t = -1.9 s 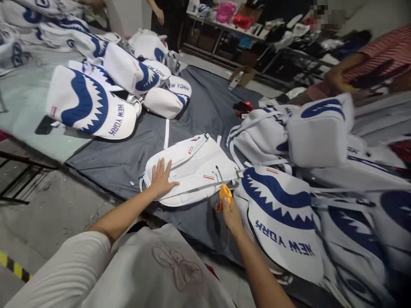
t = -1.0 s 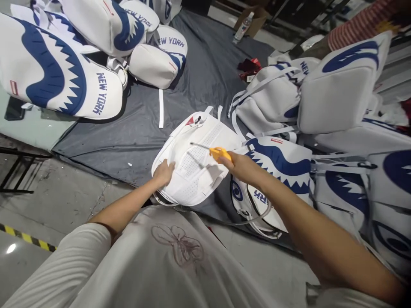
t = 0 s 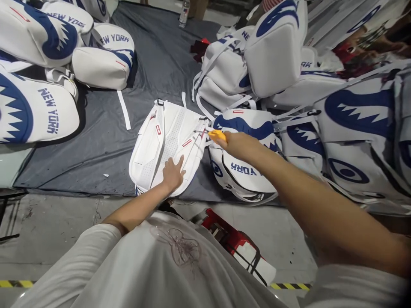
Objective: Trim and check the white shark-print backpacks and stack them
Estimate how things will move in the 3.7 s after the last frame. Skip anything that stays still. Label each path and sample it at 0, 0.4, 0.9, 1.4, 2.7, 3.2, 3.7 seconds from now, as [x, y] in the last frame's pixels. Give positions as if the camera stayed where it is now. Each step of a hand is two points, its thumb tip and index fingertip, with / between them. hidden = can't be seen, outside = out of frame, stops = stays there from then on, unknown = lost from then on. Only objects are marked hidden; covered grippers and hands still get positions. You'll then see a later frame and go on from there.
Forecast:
orange-handled trimming tool: [216, 136] [207, 202] [189, 195] [190, 187] [171, 209] [180, 204] [188, 200]
white shark-print backpack: [169, 148] [168, 149] [172, 148] [171, 153] [168, 143] [178, 143] [158, 134]
left hand: [184, 170]/[182, 155] [126, 162]/[128, 161] [133, 153]/[146, 157] [131, 150]/[152, 153] [157, 192]/[166, 173] [173, 163]/[175, 141] unknown
right hand: [213, 137]/[224, 141] [209, 209]/[211, 208] [187, 202]/[192, 202] [189, 190]/[190, 191] [171, 222]/[171, 219] unknown

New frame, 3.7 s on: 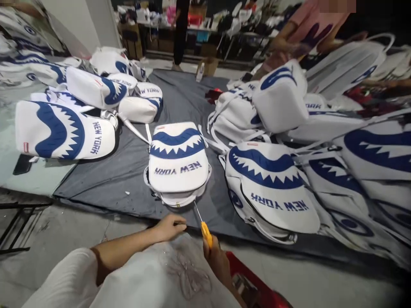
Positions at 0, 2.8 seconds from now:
white shark-print backpack: [178, 161] [183, 175]

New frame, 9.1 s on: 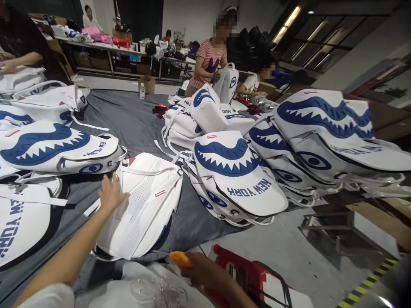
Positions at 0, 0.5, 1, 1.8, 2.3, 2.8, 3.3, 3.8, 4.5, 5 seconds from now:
orange-handled trimming tool: [179, 258] [174, 221] [163, 178] [169, 182] [183, 195] [190, 196] [190, 246] [181, 236] [172, 226] [188, 264]
white shark-print backpack: [138, 205] [142, 208] [146, 201] [143, 206] [145, 200] [150, 202] [147, 201] [145, 204] [151, 191] [153, 190]
left hand: [127, 193]/[114, 176] [120, 209]/[122, 204] [113, 202]/[125, 208] [137, 211]/[132, 197] [160, 232]/[153, 212] [146, 214]/[148, 216] [127, 215]/[123, 209] [118, 211]/[130, 213] [123, 202]/[138, 205] [130, 200]/[142, 202]
right hand: [186, 267]/[184, 262] [177, 226]/[173, 227] [158, 189]/[162, 189] [163, 188]/[169, 187] [183, 197]/[187, 194] [190, 191]/[194, 188] [190, 247]/[195, 243] unknown

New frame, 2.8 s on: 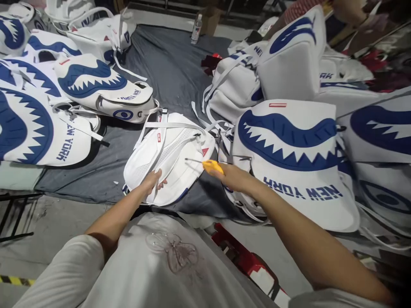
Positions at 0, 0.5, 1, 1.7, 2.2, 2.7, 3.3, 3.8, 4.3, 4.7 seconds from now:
orange-handled trimming tool: [212, 167] [194, 209] [189, 199] [183, 188] [188, 221] [158, 224] [166, 212] [175, 230] [185, 215] [176, 222]
white shark-print backpack: [168, 160] [165, 158] [163, 160] [172, 151] [175, 150] [167, 156] [174, 152] [177, 145] [168, 161] [162, 153]
left hand: [162, 169]/[164, 172] [145, 163]/[143, 157] [139, 158]/[148, 163] [145, 152]/[157, 160] [150, 152]/[161, 158] [146, 187]/[150, 178] [158, 197]/[164, 190] [163, 174]/[177, 167] [143, 194]/[149, 190] [147, 161]/[158, 158]
right hand: [215, 161]/[220, 161] [194, 211]/[200, 210] unknown

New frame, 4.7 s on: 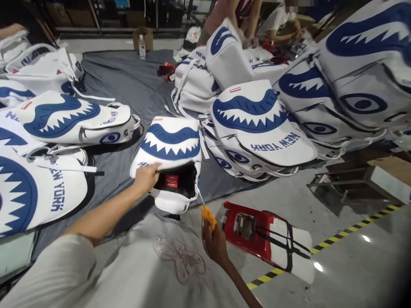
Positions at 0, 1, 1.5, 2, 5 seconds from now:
orange-handled trimming tool: [207, 216] [221, 193] [213, 210] [200, 191] hidden
white shark-print backpack: [168, 161] [177, 169] [178, 173] [185, 170] [136, 113]
white shark-print backpack: [229, 56] [229, 56] [229, 56] [229, 56] [230, 28]
left hand: [158, 173]/[166, 166] [195, 158]/[189, 161] [198, 161]/[192, 165] [211, 175]/[200, 176] unknown
right hand: [204, 219]/[201, 220] [218, 189]/[224, 190] [215, 211]/[219, 216] [195, 191]/[195, 191] [207, 49]/[219, 23]

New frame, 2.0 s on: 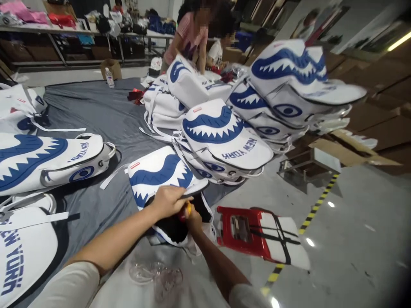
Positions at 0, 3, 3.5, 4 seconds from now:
orange-handled trimming tool: [188, 210] hidden hidden [157, 143]
white shark-print backpack: [168, 192] [108, 143] stops
white shark-print backpack: [187, 83] [179, 67] [180, 69] [183, 73]
right hand: [183, 211]/[184, 210] [166, 81]/[171, 61] [187, 66]/[199, 54] unknown

